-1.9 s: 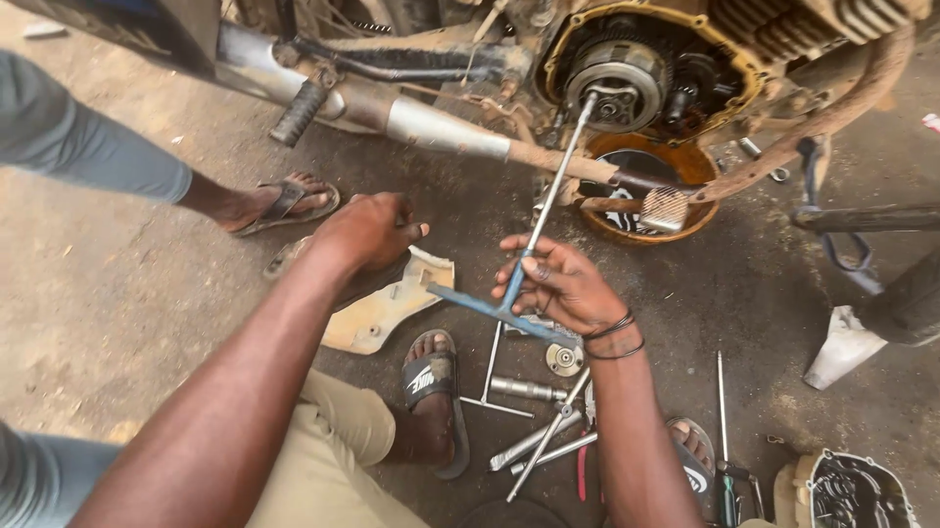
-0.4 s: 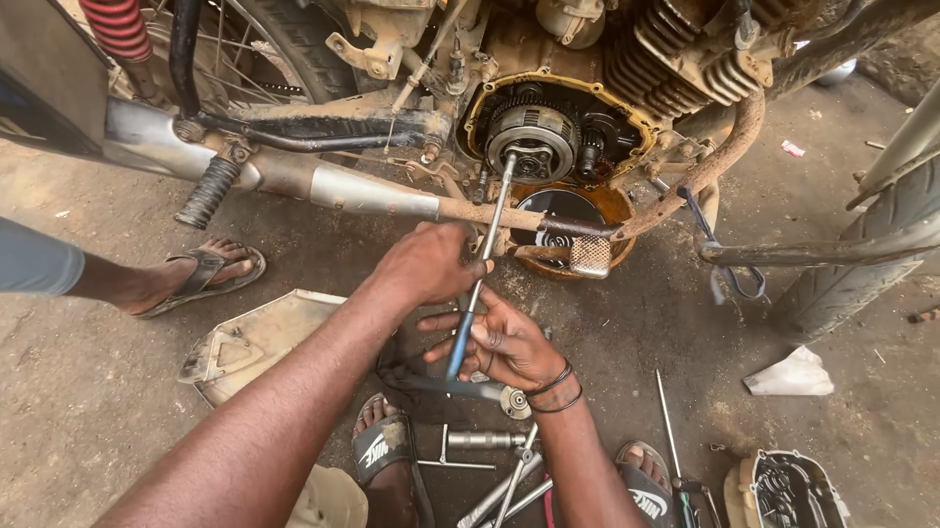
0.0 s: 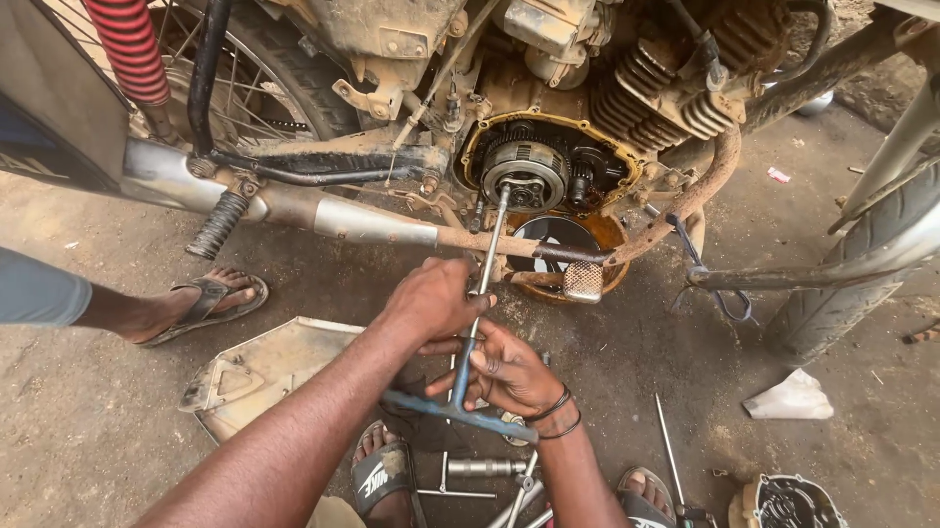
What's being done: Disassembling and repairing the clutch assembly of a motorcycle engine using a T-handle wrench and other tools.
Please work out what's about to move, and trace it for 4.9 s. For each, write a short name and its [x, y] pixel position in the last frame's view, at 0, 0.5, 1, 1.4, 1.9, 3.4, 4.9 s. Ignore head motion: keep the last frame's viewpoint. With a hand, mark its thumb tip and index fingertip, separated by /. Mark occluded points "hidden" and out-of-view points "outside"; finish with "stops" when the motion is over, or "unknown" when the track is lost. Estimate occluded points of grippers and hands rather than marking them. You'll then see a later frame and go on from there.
blue T-handle socket wrench: [480, 298] [482, 298] [485, 301] [505, 296] [510, 299] [509, 312] [491, 310]
left hand: [489, 307]/[470, 279] [488, 304]/[468, 287] [493, 299]/[476, 288] [512, 296]/[494, 282] [518, 290]/[495, 281] [517, 286]/[499, 282] [500, 274]/[491, 278]
right hand: [473, 347]/[445, 319] [482, 351]/[457, 318] [471, 355]/[457, 337] [485, 348]/[469, 333] [495, 349]/[469, 331] [497, 332]/[487, 341] [465, 355]/[450, 373]

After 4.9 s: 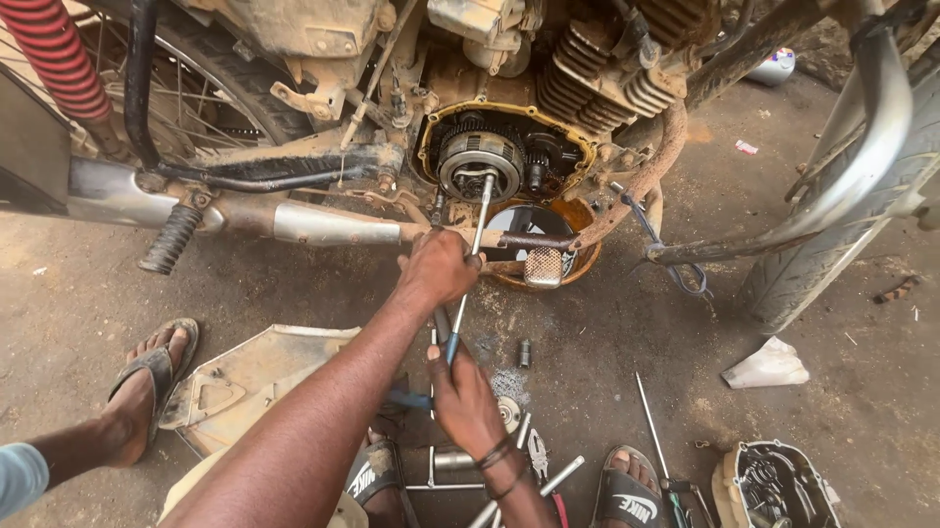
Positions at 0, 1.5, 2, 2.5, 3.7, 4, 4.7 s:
blue T-handle socket wrench: [464, 296] [486, 287] [455, 276] [460, 288] [468, 291] stops
left hand: [472, 260]/[464, 264] [493, 248]/[484, 250] [476, 249]/[463, 257] [482, 234]/[469, 252] [486, 239]/[465, 252] [487, 237]/[464, 247] [487, 243]/[462, 241]
right hand: [440, 342]/[428, 361] [491, 365]/[463, 350] [449, 371]/[441, 366] [441, 362]/[427, 359] [459, 356]/[437, 352] [465, 356]/[439, 347] [465, 347]/[453, 350]

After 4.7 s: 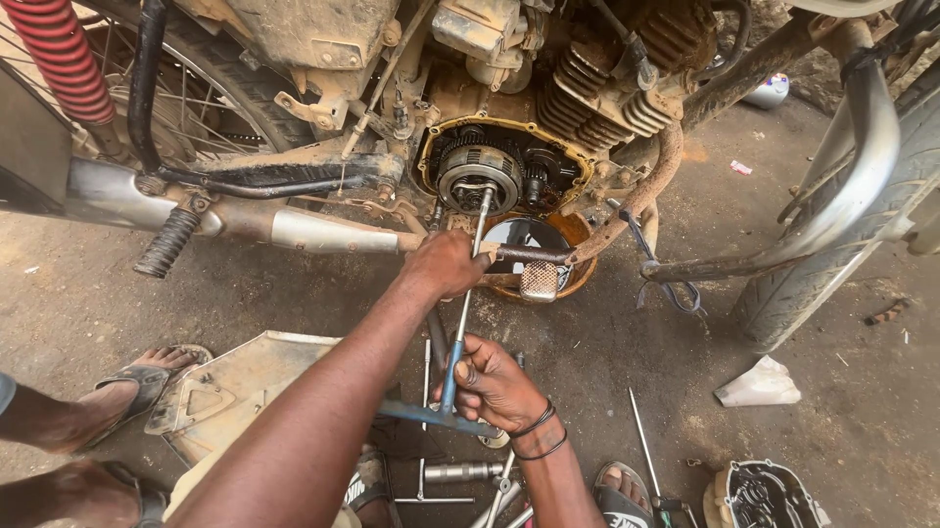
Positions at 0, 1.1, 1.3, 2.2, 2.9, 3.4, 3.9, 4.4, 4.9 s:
left hand: [487, 255]/[462, 253] [485, 272]/[463, 269] [489, 274]/[466, 270] [482, 256]/[465, 259] [475, 254]/[460, 251] [476, 266]/[460, 261] [470, 292]/[463, 275] [477, 288]/[474, 273] [479, 277]/[471, 262]
right hand: [463, 357]/[451, 360] [468, 356]/[449, 345] [472, 341]/[459, 350] [481, 351]/[449, 312] [486, 346]/[443, 303] [465, 352]/[441, 312] [449, 351]/[430, 339] [466, 346]/[445, 330] [475, 369]/[446, 347]

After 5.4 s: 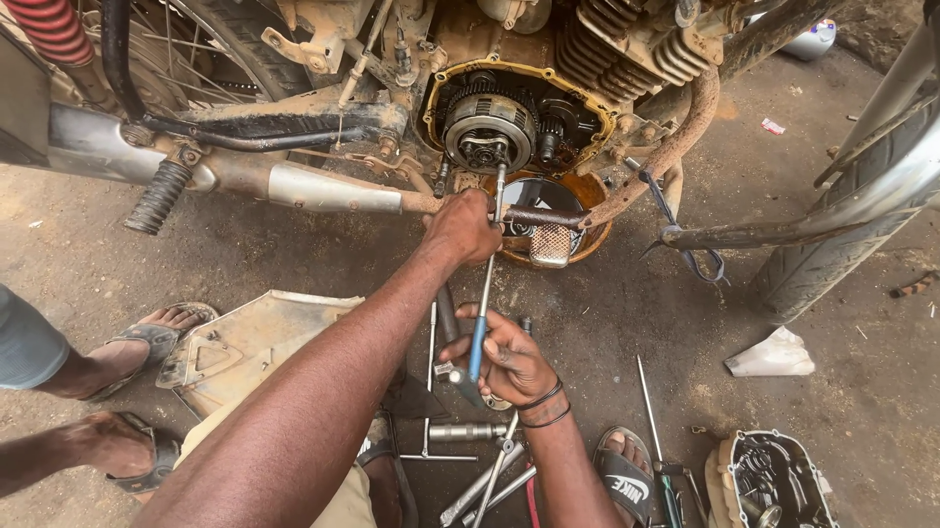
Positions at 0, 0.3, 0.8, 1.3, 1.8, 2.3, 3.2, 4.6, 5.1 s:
left hand: [491, 241]/[483, 221] [503, 239]/[488, 224] [490, 245]/[484, 233] [492, 238]/[484, 218] [492, 242]/[483, 226] [454, 311]/[458, 265] [444, 372]/[458, 365] [514, 440]/[532, 423] [428, 375]/[445, 376]
right hand: [486, 334]/[461, 327] [481, 337]/[471, 340] [467, 333]/[460, 308] [493, 392]/[504, 379] [454, 372]/[494, 320] [450, 408]/[504, 278] [478, 313]/[461, 316] [468, 342]/[447, 320] [468, 327]/[459, 317]

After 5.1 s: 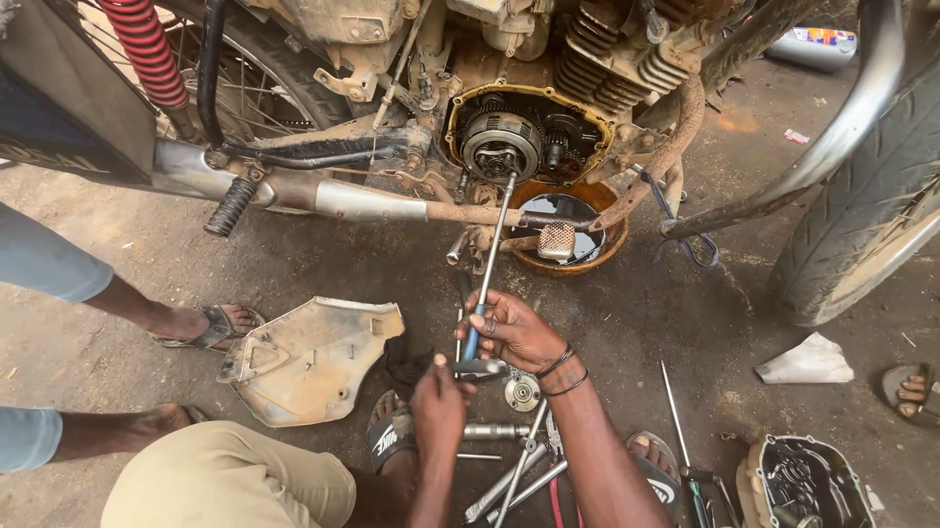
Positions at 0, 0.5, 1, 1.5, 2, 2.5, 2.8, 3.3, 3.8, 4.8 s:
blue T-handle socket wrench: [486, 279] [484, 277] [483, 283] [476, 349] [502, 214] [501, 241] [491, 234] [487, 270] [490, 286] [488, 281]
left hand: [442, 363]/[459, 367] [469, 385]/[459, 349] [458, 360]/[481, 399] [465, 382]/[436, 369] outside [812, 308]/[850, 314] [588, 339]/[588, 331] [496, 397]/[494, 368] [442, 361]/[449, 352] [442, 362]/[439, 385]
right hand: [476, 314]/[469, 307] [463, 310]/[461, 305] [471, 323]/[460, 303] [485, 326]/[473, 320] [479, 318]/[469, 319] [487, 297]/[478, 304] [479, 293]/[469, 305] [471, 307]/[463, 298] [483, 324]/[467, 321] [473, 318]/[471, 320]

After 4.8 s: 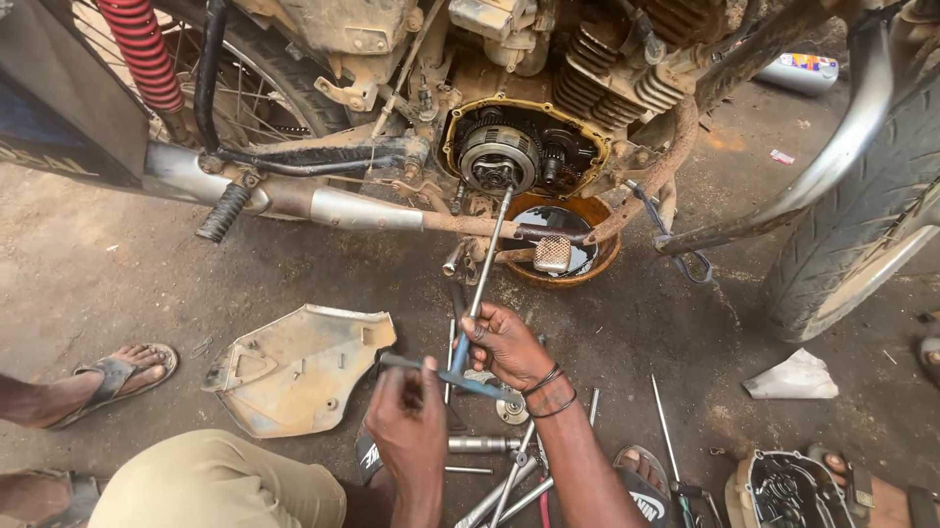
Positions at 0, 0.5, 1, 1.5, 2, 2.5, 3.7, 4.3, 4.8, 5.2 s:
left hand: [435, 365]/[433, 387] [514, 415]/[525, 406] [516, 426]/[521, 409] [434, 407]/[437, 367] [434, 409]/[432, 377] [416, 397]/[409, 344] [463, 433]/[467, 393] [433, 376]/[433, 381] [433, 382]/[432, 366] [390, 383]/[379, 363]
right hand: [466, 322]/[464, 324] [473, 325]/[467, 330] [475, 326]/[462, 316] [473, 331]/[456, 308] [484, 319]/[473, 303] [477, 325]/[462, 304] [477, 320]/[461, 300] [492, 339]/[466, 294] [480, 335]/[460, 322] [478, 324]/[466, 326]

